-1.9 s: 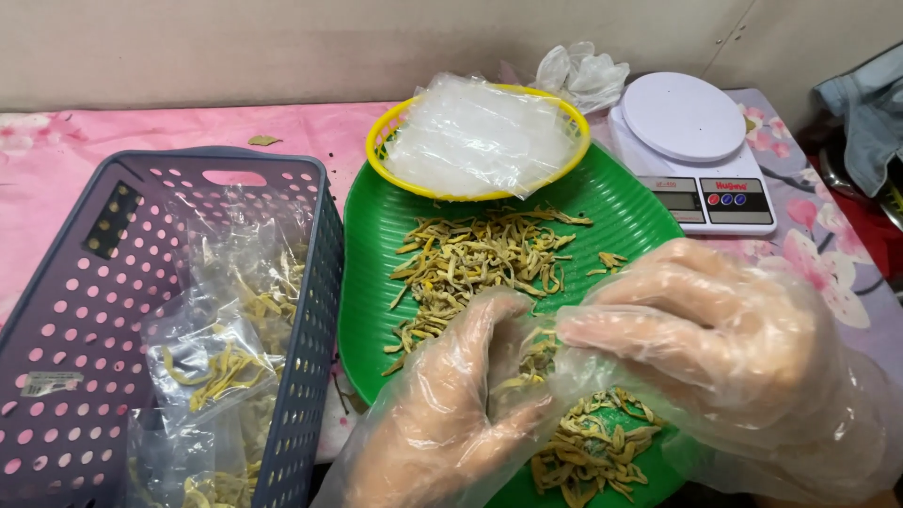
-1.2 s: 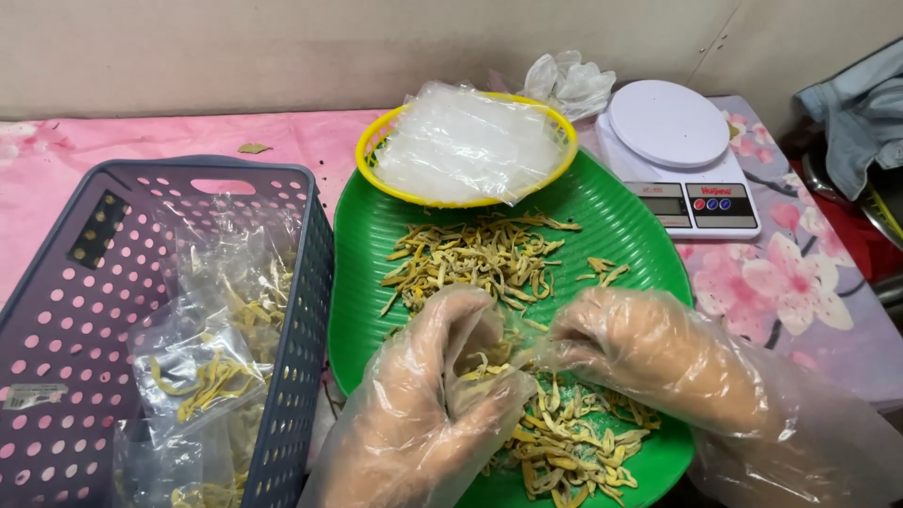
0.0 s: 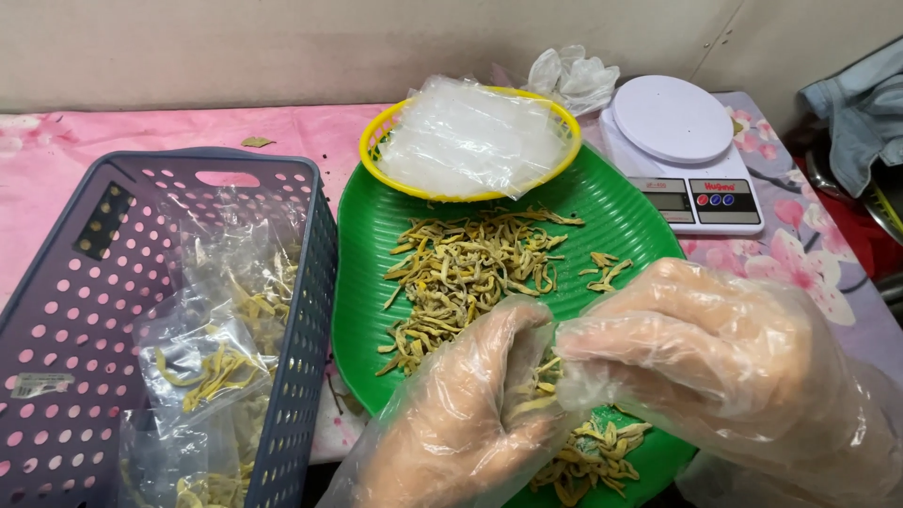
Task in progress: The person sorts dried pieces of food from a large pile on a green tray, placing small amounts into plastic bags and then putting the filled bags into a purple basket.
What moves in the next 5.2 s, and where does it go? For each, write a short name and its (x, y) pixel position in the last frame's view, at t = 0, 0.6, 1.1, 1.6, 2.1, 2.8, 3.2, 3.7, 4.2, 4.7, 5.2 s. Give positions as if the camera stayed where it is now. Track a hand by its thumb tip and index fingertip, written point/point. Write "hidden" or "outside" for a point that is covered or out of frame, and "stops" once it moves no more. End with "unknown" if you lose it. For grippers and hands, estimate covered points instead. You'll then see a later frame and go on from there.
small clear plastic bag: (536, 375) (526, 380) (535, 341) (537, 345) (543, 343) (550, 331) (554, 330) (556, 340) (533, 345) (544, 344) (547, 344)
pinch of dried yellow food strips: (540, 384) (526, 387) (538, 369) (548, 360) (552, 360) (559, 360) (559, 358) (562, 364) (536, 360) stops
left hand: (571, 409)/(550, 329) (555, 443)/(579, 358) (519, 343)/(525, 378) (548, 385)/(557, 361) (547, 387)/(556, 355) (534, 373)/(545, 360) (530, 375)/(543, 353) (532, 373)/(543, 353) (542, 392)/(546, 363) (540, 381)/(549, 380) (541, 378)/(558, 373)
right hand: (596, 361)/(572, 339) (583, 343)/(588, 334) (578, 334)/(568, 336) (583, 303)/(582, 315) (626, 368)/(554, 369) (668, 332)/(615, 338) (635, 345)/(595, 324) (608, 355)/(617, 350) (586, 332)/(555, 338) (585, 355)/(580, 339) (623, 327)/(566, 322)

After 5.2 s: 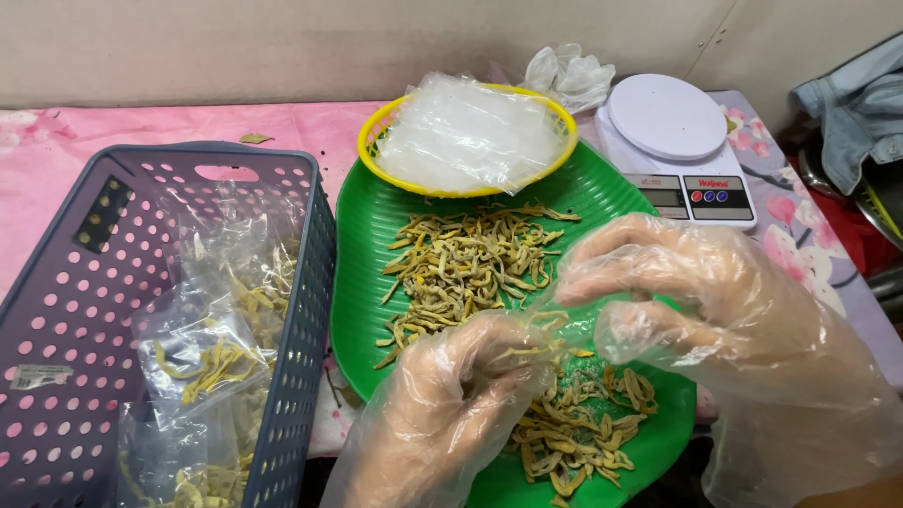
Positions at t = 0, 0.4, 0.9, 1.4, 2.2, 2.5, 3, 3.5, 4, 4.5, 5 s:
small clear plastic bag: (543, 336) (531, 337) (529, 353) (560, 338) (507, 307) (521, 287) (505, 302) (511, 308) (508, 331) (453, 398) (173, 375)
pinch of dried yellow food strips: (536, 346) (531, 343) (529, 360) (557, 348) (521, 327) (540, 314) (520, 323) (520, 328) (492, 359) (457, 398) (178, 383)
left hand: (538, 369)/(555, 365) (531, 370)/(541, 379) (535, 370)/(536, 389) (529, 371)/(541, 383) (530, 356)/(530, 340) (532, 365)/(545, 343) (527, 354)/(544, 356) (518, 348)/(534, 352) (533, 353)/(545, 359) (408, 459)/(414, 428) (141, 327)/(123, 323)
right hand: (618, 317)/(562, 314) (601, 337)/(550, 340) (571, 354)/(542, 349) (619, 316)/(614, 312) (611, 323)/(560, 263) (569, 274)/(574, 241) (543, 307)/(549, 307) (537, 317)/(549, 323) (552, 323)/(541, 326) (564, 331)/(561, 341) (554, 336)/(550, 345)

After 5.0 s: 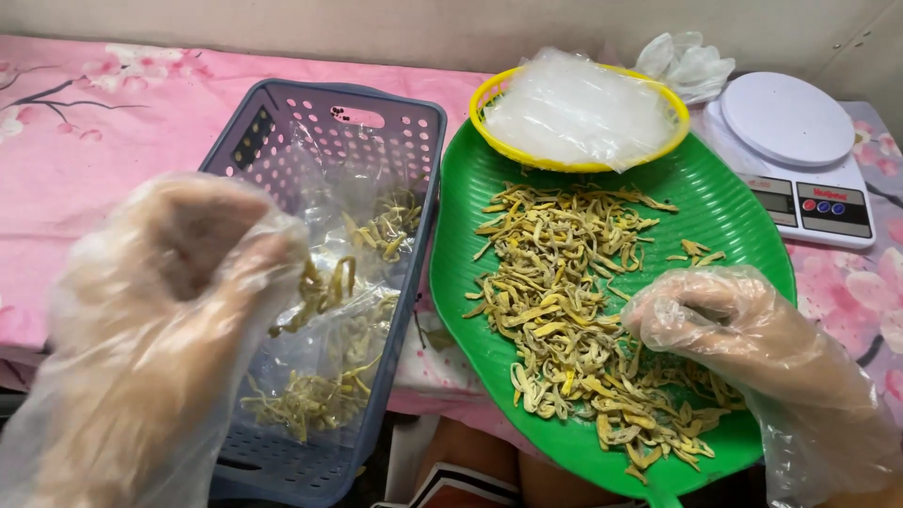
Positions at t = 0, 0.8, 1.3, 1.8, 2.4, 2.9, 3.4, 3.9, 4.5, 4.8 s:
small clear plastic bag: (317, 282) (357, 291) stops
small clear plastic bag: hidden hidden hidden (559, 112) (626, 206) (672, 300) (654, 346) (664, 345) (665, 351) (676, 350)
pinch of dried yellow food strips: (319, 291) (342, 299) (353, 303) stops
left hand: (303, 233)/(283, 229) (371, 286)/(295, 190) (620, 311)/(618, 281) (592, 283)/(591, 224) (656, 284)/(606, 180) (704, 376)/(675, 255) (660, 369)/(653, 373) (649, 369)/(658, 293) (655, 343)/(657, 329) (663, 348)/(659, 331)
right hand: (641, 322)/(631, 333) (631, 347)/(616, 344) (643, 228)/(626, 216) (604, 155)/(602, 113) (672, 218)/(659, 164) (709, 289)/(705, 274) (687, 352)/(666, 338) (649, 379)/(738, 362) (698, 355)/(686, 347) (690, 362)/(696, 360)

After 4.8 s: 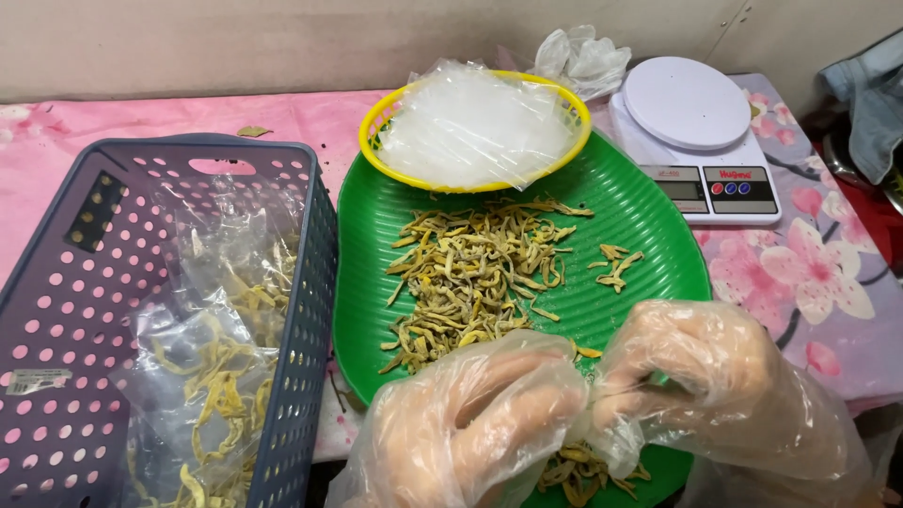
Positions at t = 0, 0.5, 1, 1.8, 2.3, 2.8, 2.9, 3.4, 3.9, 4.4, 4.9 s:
small clear plastic bag: (586, 395) (576, 401) (579, 410) (562, 397) (551, 395) (569, 386) (568, 387) (570, 385) (582, 372) (558, 393) (569, 394)
left hand: (563, 406)/(569, 372) (540, 417)/(551, 396) (559, 409)/(581, 394) unknown
right hand: (601, 407)/(611, 397) (590, 427)/(629, 399) (584, 423)/(593, 396) (599, 405)/(572, 371) (622, 393)/(616, 388) (619, 378)/(595, 364) (598, 387)/(600, 368) (564, 411)/(615, 384) (644, 355)/(644, 333) (607, 384)/(597, 368) (571, 419)/(592, 384)

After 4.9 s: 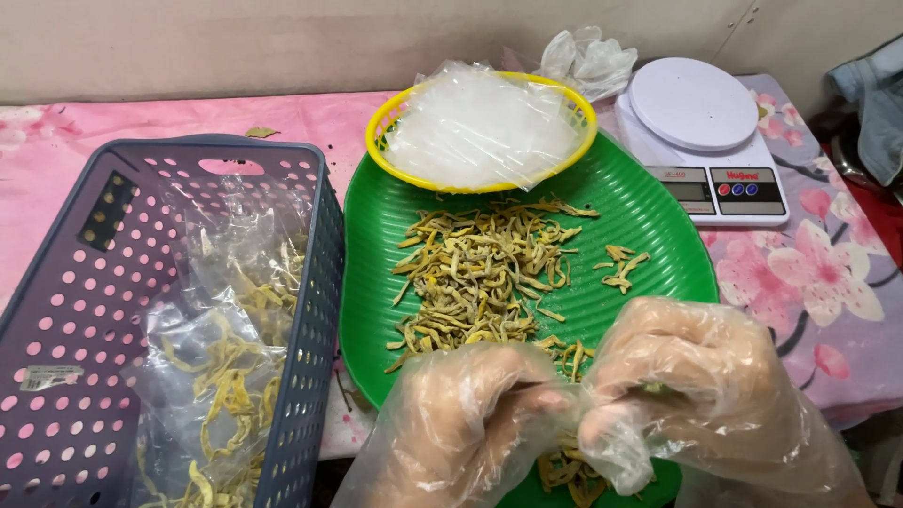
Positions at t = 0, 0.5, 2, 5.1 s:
small clear plastic bag: (576, 395) (599, 391) (581, 375) (569, 298)
left hand: (552, 393)/(554, 404) (618, 428)/(587, 356) (547, 373)/(553, 370) (615, 390)/(604, 361)
right hand: (578, 420)/(599, 385) (602, 376)/(612, 387) (628, 371)/(600, 345) (624, 395)/(619, 346)

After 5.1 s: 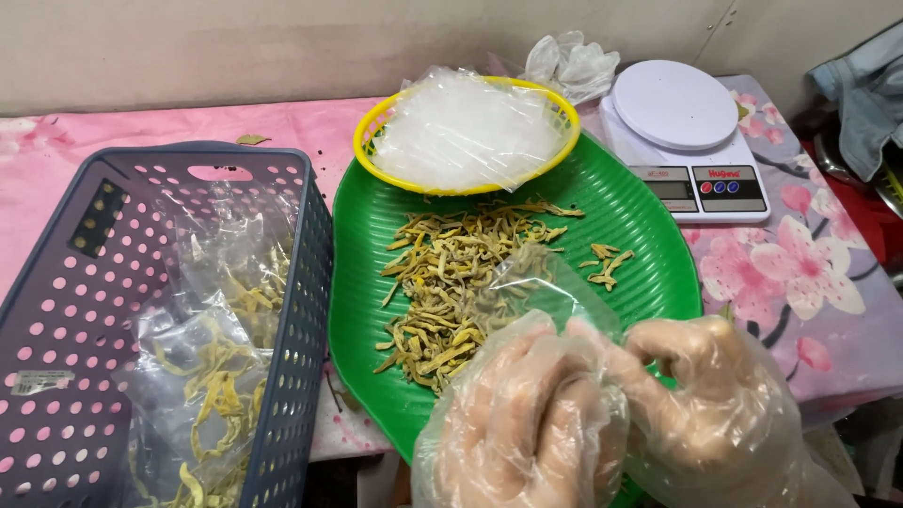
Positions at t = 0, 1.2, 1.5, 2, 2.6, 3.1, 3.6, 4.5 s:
small clear plastic bag: (550, 299) (528, 285) (524, 327) (528, 359) (560, 391) (544, 356) (531, 357) (532, 350)
left hand: (590, 387)/(582, 359) (580, 379)/(569, 344) (553, 345)/(587, 289) (519, 381)/(535, 309) (573, 407)/(585, 347) (553, 376)/(548, 303) (545, 376)/(544, 304) (550, 371)/(535, 298)
right hand: (608, 394)/(602, 346) (549, 378)/(510, 313) (525, 407)/(525, 312) (546, 456)/(528, 388) (561, 486)/(513, 431) (602, 453)/(586, 357) (599, 447)/(575, 348) (618, 279)/(626, 249)

